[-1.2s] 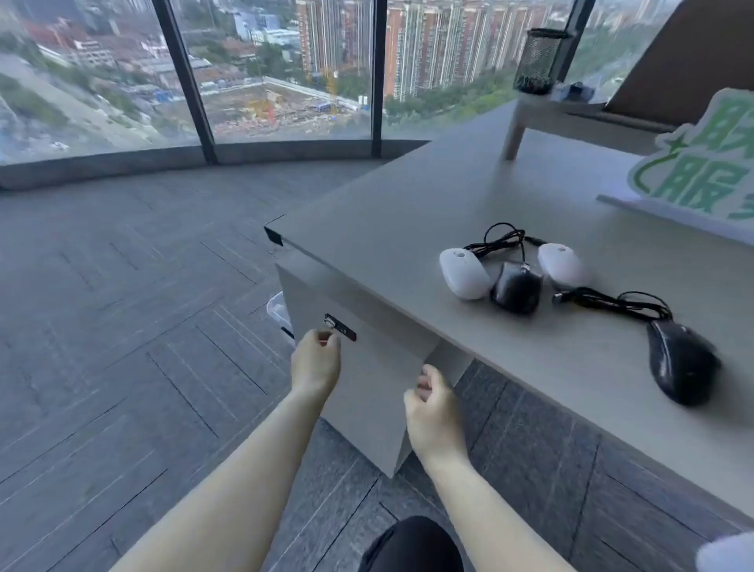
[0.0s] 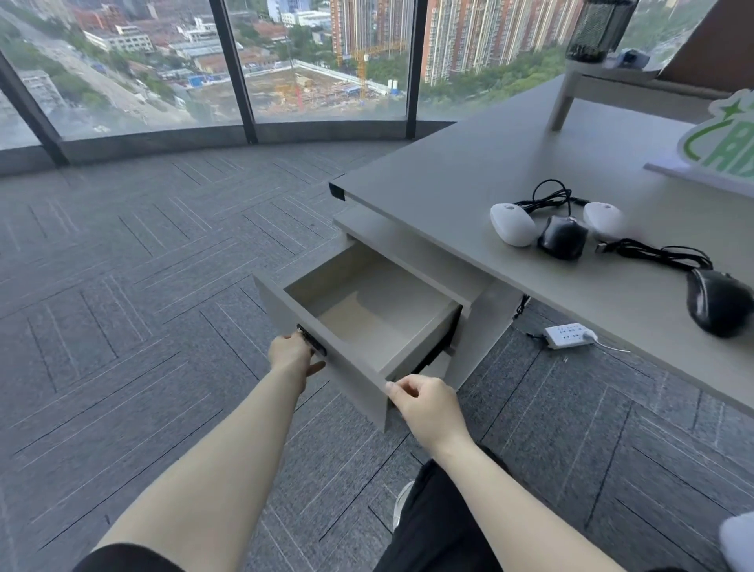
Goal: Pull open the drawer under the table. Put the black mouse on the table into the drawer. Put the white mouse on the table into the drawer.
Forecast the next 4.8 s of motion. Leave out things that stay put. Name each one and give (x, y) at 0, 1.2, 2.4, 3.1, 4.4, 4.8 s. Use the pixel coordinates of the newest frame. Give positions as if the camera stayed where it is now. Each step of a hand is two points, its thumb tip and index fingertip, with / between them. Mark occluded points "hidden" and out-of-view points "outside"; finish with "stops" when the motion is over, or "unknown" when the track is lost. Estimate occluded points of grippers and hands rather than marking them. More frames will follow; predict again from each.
gray wooden drawer: (353, 318) (336, 344) stops
black wired mouse: (563, 237) (563, 237) outside (327, 312) (337, 337) (337, 337)
black wired mouse: (720, 302) (720, 302) (656, 92) (359, 306) hidden hidden
white wireless mouse: (512, 224) (512, 224) (512, 224) (512, 224) (521, 213) (493, 207)
white wireless mouse: (604, 219) (604, 219) (604, 219) (604, 219) (604, 218) (586, 218)
left hand: (299, 335)/(304, 339) (512, 253)/(506, 240) (530, 22)/outside (335, 319)/(321, 296) (563, 224)/(517, 199) (510, 221)/(485, 203)
right hand: (387, 382)/(388, 404) (650, 285)/(655, 259) (624, 117)/(685, 30) (357, 319)/(369, 286) (595, 222)/(623, 198) (598, 224)/(593, 209)

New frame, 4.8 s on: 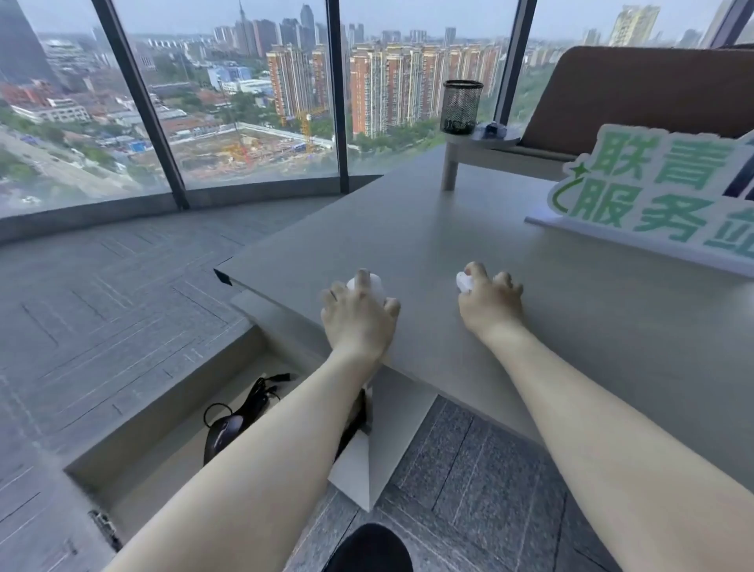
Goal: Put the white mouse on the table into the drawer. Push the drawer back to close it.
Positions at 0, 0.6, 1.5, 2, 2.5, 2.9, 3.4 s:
gray wooden drawer: (212, 442) (212, 442) (212, 442) (174, 512) (221, 449) (272, 394) (301, 368)
white wireless mouse: (366, 289) (287, 374) (167, 504) (167, 504) (167, 504) (167, 504) hidden
white wireless mouse: (468, 283) (233, 447) (221, 490) (213, 524) (213, 524) (213, 524) hidden
left hand: (386, 300)/(363, 282) (167, 450)/(157, 447) (140, 428)/(143, 406) outside/(96, 554) (176, 513)/(192, 480) (257, 427)/(262, 396) (307, 388)/(294, 358)
right hand: (473, 292)/(471, 275) (241, 451)/(240, 430) (201, 458)/(216, 444) outside (229, 566)/(258, 530) (312, 452)/(357, 417) (356, 397)/(377, 386)

